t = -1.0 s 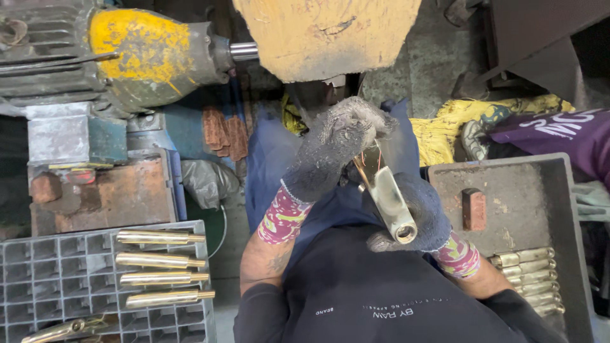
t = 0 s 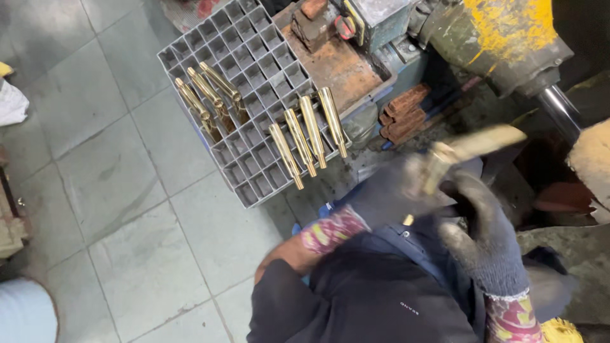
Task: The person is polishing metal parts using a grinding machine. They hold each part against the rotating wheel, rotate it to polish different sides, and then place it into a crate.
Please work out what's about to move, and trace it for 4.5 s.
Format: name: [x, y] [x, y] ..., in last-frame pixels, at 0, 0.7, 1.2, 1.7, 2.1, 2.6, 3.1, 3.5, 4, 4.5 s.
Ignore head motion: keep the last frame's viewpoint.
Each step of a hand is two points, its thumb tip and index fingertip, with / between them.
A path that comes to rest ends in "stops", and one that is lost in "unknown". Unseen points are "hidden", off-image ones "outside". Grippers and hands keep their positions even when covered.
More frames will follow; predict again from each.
brass lever door handle: [457, 154] [226, 56] [245, 65] [244, 78] [241, 83] [236, 80] stops
brass lever door handle: [196, 108] [196, 108] [196, 108] [196, 108] [196, 108] [196, 108] [200, 101] [149, 115] [363, 144] [553, 298]
left hand: [442, 201]/[427, 167] [240, 61]/[222, 48] [231, 50]/[241, 49] [230, 63]/[243, 63] [224, 65]/[233, 59] [245, 89]/[232, 80] [207, 109]/[206, 106] [170, 102]/[184, 107] [358, 182]/[364, 141] [484, 281]/[504, 269]
right hand: [447, 225]/[465, 186] [545, 262]/[545, 259] [539, 256]/[541, 253] [537, 251]/[535, 250] [532, 253]/[534, 250] [535, 253]/[539, 248] [538, 259]/[539, 256] [526, 233]/[531, 228] [525, 247]/[543, 227] [545, 308]/[577, 285]

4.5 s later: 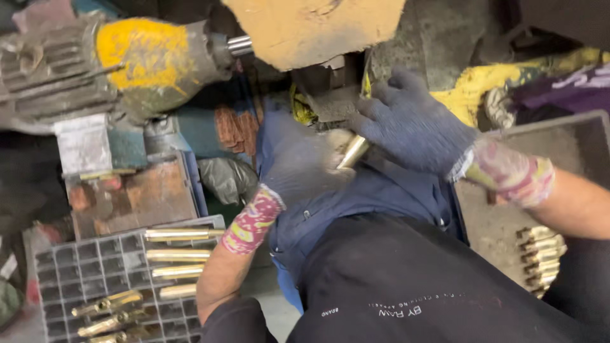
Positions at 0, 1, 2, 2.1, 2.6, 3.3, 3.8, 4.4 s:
brass lever door handle: [352, 152] [390, 151] [396, 163] [394, 161] [392, 156] [367, 168] [362, 166] [354, 106]
left hand: [350, 174]/[349, 149] [354, 153]/[364, 128] [369, 151]/[373, 132] [368, 151]/[371, 126] [364, 152]/[372, 127] [356, 145]/[358, 127] [333, 118]/[360, 115] [361, 106]/[360, 104]
right hand: [376, 146]/[359, 119] [376, 168]/[384, 140] [383, 160]/[387, 132] [383, 161]/[386, 133] [379, 178]/[381, 152] [421, 198]/[405, 168] [413, 199]/[397, 167] [377, 120]/[382, 100]

